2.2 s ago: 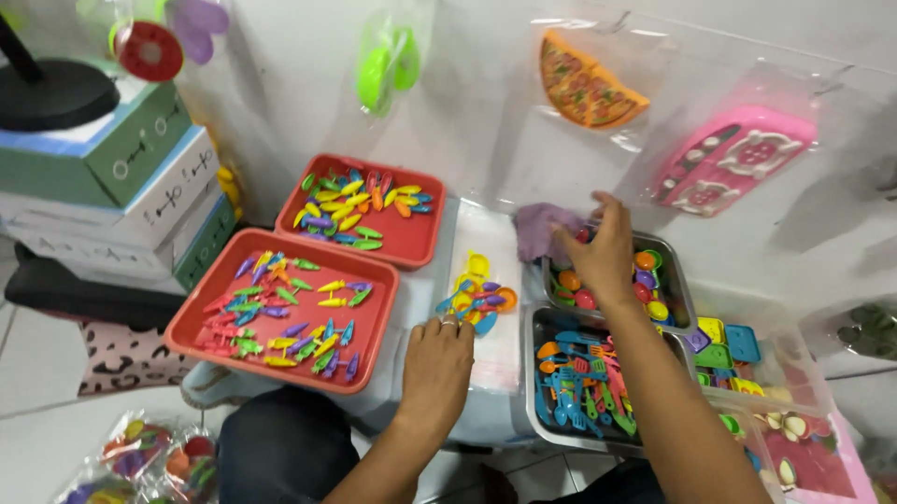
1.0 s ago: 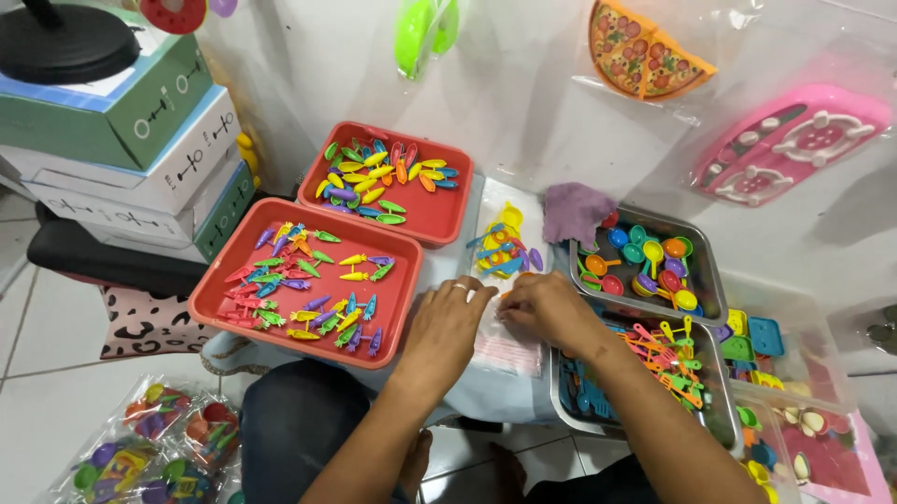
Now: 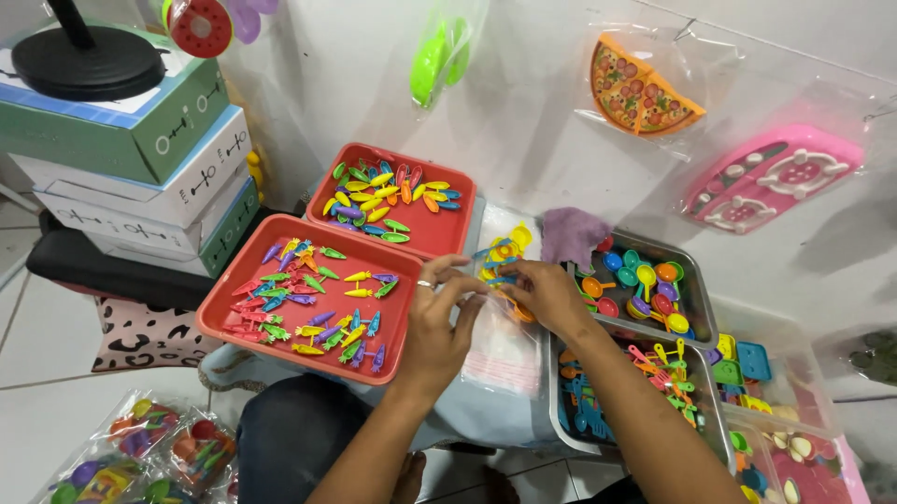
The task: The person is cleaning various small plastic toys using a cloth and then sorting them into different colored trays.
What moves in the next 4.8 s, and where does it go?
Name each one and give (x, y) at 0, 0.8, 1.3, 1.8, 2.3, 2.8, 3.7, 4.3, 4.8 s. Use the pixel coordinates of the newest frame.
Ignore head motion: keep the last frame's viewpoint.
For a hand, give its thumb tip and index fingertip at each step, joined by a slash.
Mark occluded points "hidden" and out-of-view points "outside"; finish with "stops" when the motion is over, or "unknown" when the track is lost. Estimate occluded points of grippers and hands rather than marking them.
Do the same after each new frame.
yellow toy stove: (500, 260) (500, 260) (500, 260) (500, 260) (500, 260) (489, 260) (609, 280) (661, 273) (637, 279)
clear plastic bag: (491, 301) (499, 365) (506, 340) (509, 348) (518, 343) (531, 352) (518, 341) (547, 349) (539, 353)
left hand: (483, 295)/(488, 295) (430, 295)/(478, 262) (512, 336)/(518, 328) (518, 351)/(526, 337) (506, 335)/(516, 331) (514, 375)/(520, 375) (509, 337)/(520, 329) (530, 366)/(532, 351) (527, 364)/(529, 350)
right hand: (505, 295)/(501, 277) (510, 375)/(507, 357) (534, 347)/(557, 302) (544, 346)/(550, 314) (535, 284)/(546, 247) (495, 286)/(488, 210) (606, 280)/(602, 259) (573, 335)/(583, 306) (563, 337)/(572, 310)

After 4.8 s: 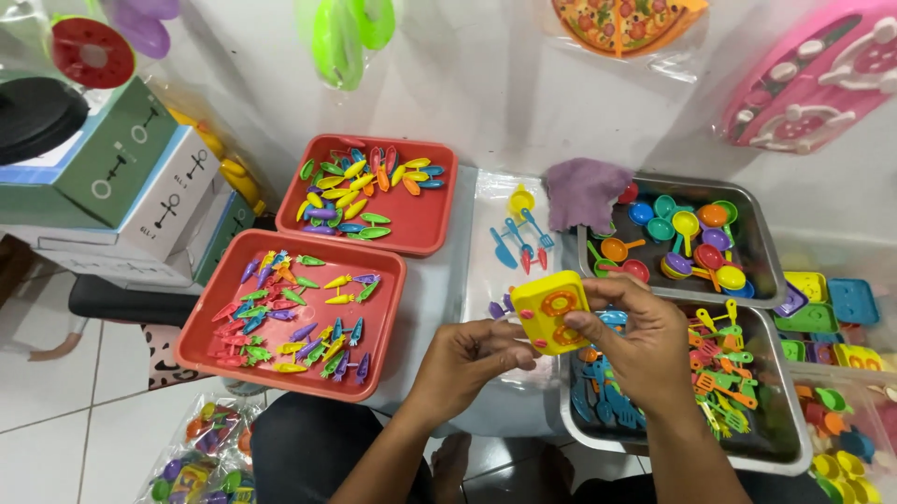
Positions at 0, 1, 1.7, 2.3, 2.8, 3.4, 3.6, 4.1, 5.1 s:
yellow toy stove: (552, 312) (547, 323) (543, 320) (539, 336) (527, 353) (498, 384) (512, 405) (556, 417) (580, 356)
clear plastic bag: (530, 353) (531, 358) (531, 351) (531, 348) (533, 340) (528, 340) (540, 339) (560, 341) (586, 316)
left hand: (526, 359)/(531, 340) (525, 361)/(530, 339) (531, 357)/(535, 344) (528, 357)/(539, 342) (521, 350)/(534, 339) (511, 354)/(528, 333) (524, 370)/(539, 340) (540, 355)/(549, 316) (559, 373)/(565, 351)
right hand: (567, 324)/(577, 289) (571, 314)/(576, 278) (564, 312)/(569, 279) (559, 326)/(557, 298) (541, 361)/(525, 326) (552, 359)/(552, 307) (576, 340)/(574, 281) (622, 341)/(614, 264) (611, 327)/(608, 322)

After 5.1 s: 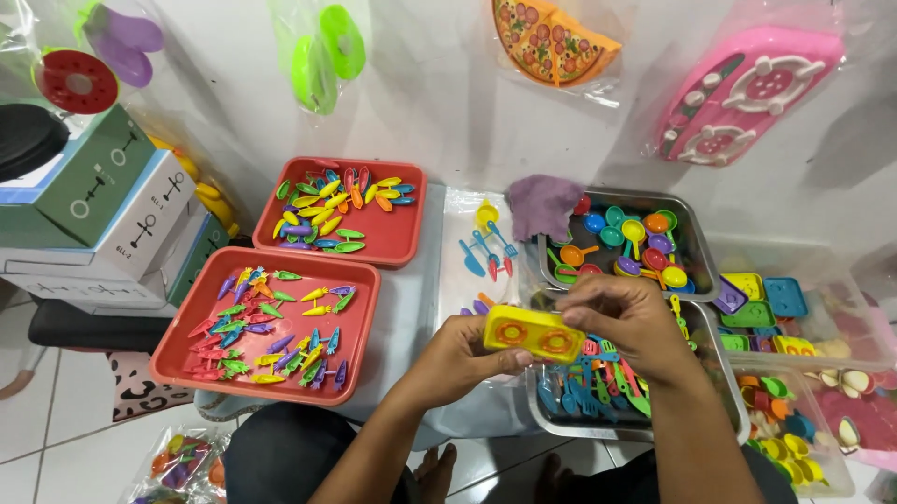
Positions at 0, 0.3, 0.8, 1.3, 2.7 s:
clear plastic bag: (544, 311) (538, 291) (540, 326) (538, 311) (556, 284)
right hand: (565, 318)/(562, 314) (576, 322)/(566, 275) (558, 320)/(561, 316) (564, 322)/(555, 315) (556, 334)/(551, 316)

